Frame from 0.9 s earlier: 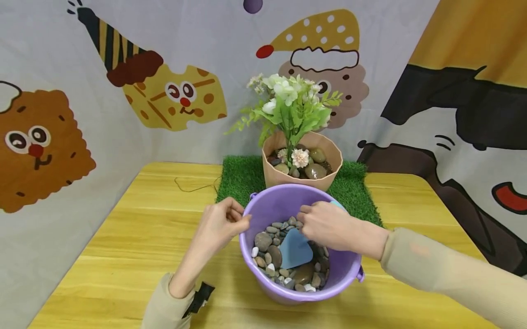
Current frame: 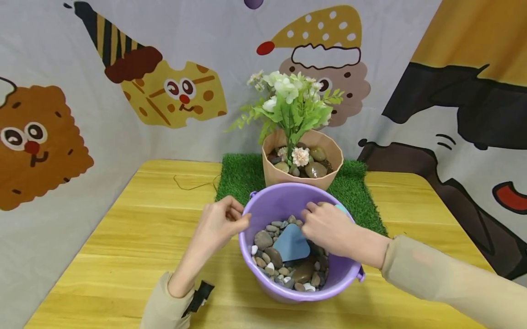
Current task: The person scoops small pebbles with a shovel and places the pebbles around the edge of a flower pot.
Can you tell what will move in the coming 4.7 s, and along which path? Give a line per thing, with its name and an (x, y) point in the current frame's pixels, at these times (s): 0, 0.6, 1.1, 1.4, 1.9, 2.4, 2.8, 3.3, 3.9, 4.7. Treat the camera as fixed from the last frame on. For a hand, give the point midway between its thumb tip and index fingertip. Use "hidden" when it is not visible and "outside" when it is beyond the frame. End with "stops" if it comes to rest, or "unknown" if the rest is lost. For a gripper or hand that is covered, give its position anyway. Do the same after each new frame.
light blue plastic shovel: (294, 242) (294, 245) (292, 244) (290, 245) (295, 233) (304, 213) (309, 198) (309, 181) (303, 166) (292, 157)
large smooth brown pebble: (273, 257) (280, 257) (275, 261) (270, 259) (269, 239) (278, 214) (284, 197) (285, 176) (282, 160) (276, 151)
right hand: (314, 229) (313, 236) (312, 235) (310, 236) (313, 227) (325, 208) (329, 195) (329, 180) (321, 169) (318, 162)

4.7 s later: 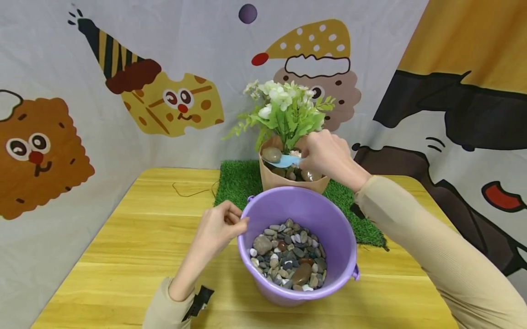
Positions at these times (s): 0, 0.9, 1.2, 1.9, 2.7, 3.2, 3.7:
light blue plastic shovel: (287, 161) (279, 152) (278, 159) (298, 194) (296, 227) (293, 242) (293, 247)
right hand: (312, 165) (301, 159) (303, 167) (324, 196) (323, 230) (321, 241) (320, 244)

